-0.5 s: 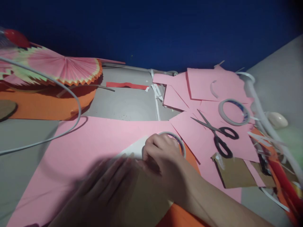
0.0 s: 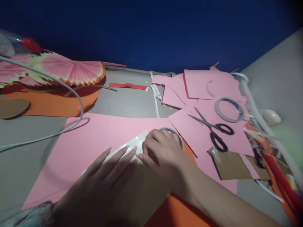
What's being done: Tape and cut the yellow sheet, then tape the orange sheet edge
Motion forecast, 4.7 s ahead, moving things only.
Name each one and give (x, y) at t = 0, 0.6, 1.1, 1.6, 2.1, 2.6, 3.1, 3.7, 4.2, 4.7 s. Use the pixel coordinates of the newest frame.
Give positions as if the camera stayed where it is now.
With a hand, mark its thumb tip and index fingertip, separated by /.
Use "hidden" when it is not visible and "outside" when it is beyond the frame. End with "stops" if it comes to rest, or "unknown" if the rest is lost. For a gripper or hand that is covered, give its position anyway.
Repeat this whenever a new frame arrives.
thin white tape roll: (169, 143) (169, 145) (168, 146) (170, 143) (169, 140) (168, 139) (168, 139) (167, 135) stops
left hand: (126, 185)/(136, 163) (127, 186)/(137, 160) (132, 199)/(138, 160) (122, 173)/(134, 160) (130, 199)/(137, 159) (130, 198)/(137, 161) (131, 199)/(137, 162) (131, 202)/(136, 159) (122, 170)/(134, 157) (131, 202)/(137, 161)
right hand: (141, 153)/(147, 153) (143, 149)/(147, 149) (147, 150)/(146, 151) (147, 152)/(153, 149) (145, 148)/(149, 150) (145, 146)/(147, 147) (145, 145)/(147, 146) (148, 141)/(150, 141) (147, 139)/(149, 140) (147, 138)/(148, 139)

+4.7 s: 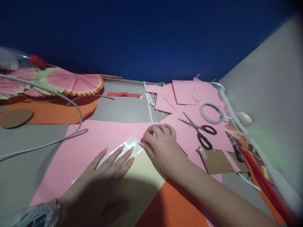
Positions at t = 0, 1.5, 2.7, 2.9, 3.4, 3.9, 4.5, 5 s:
pale yellow paper sheet: (128, 189) (124, 206) (136, 188) (137, 188) (136, 188) (132, 190) (133, 197) (132, 197)
thin white tape roll: (160, 137) (164, 139) (165, 146) (165, 145) (165, 145) (164, 143) (162, 140) (164, 139)
left hand: (130, 200)/(135, 161) (127, 173)/(126, 143) (143, 168)/(142, 149) (143, 166)/(141, 144) (142, 166)/(140, 149) (142, 157)/(134, 157) (143, 164)/(137, 164) (146, 171)/(132, 168)
right hand: (143, 140)/(144, 141) (147, 146)/(150, 147) (153, 156)/(150, 158) (153, 156)/(150, 156) (153, 155)/(149, 155) (153, 151)/(148, 139) (151, 156)/(149, 158) (150, 154)/(151, 157)

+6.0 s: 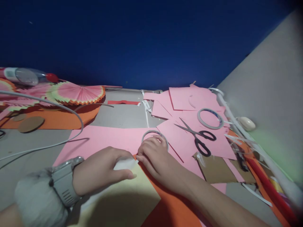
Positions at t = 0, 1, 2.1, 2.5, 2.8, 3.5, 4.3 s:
left hand: (136, 173)/(133, 170) (137, 172)/(129, 170) (135, 161)/(125, 169) (134, 163)/(127, 168) (134, 165)/(127, 168) (137, 167)/(132, 167) (137, 164)/(131, 169)

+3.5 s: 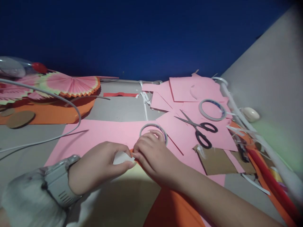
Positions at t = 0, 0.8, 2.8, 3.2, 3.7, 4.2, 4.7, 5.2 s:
pale yellow paper sheet: (118, 194) (119, 193) (121, 190) (124, 186) (125, 184) (126, 184) (129, 185) (129, 186)
black-handled scissors: (196, 125) (196, 125) (171, 132) (174, 174) (168, 174) (164, 171) (158, 169) (157, 170)
left hand: (135, 161)/(131, 161) (135, 158)/(129, 163) (128, 169)/(126, 166) (128, 163)/(121, 166) (129, 158)/(122, 163) (131, 159)/(123, 163) (135, 158)/(123, 167) (135, 161)/(125, 168)
right hand: (134, 152)/(136, 155) (135, 151)/(137, 154) (174, 152)/(165, 150) (193, 196)/(183, 193) (187, 194)/(179, 194) (181, 187)/(181, 192) (169, 188)/(176, 189) (170, 189)/(177, 189)

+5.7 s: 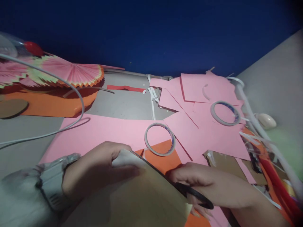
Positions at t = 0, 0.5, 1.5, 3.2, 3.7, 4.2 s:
pale yellow paper sheet: (135, 197) (135, 198) (134, 201) (134, 202) (136, 204) (135, 205)
left hand: (143, 169)/(129, 174) (144, 167)/(131, 174) (145, 176)/(127, 177) (144, 176)/(127, 177) (147, 179)/(134, 184) (147, 179)/(134, 184)
right hand: (178, 200)/(189, 201) (185, 204)/(190, 201) (181, 209)/(186, 201) (176, 211)/(179, 202) (176, 213)/(182, 201) unknown

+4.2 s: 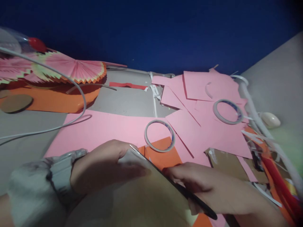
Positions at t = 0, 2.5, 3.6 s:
left hand: (149, 172)/(137, 177) (144, 166)/(124, 170) (145, 165)/(125, 171)

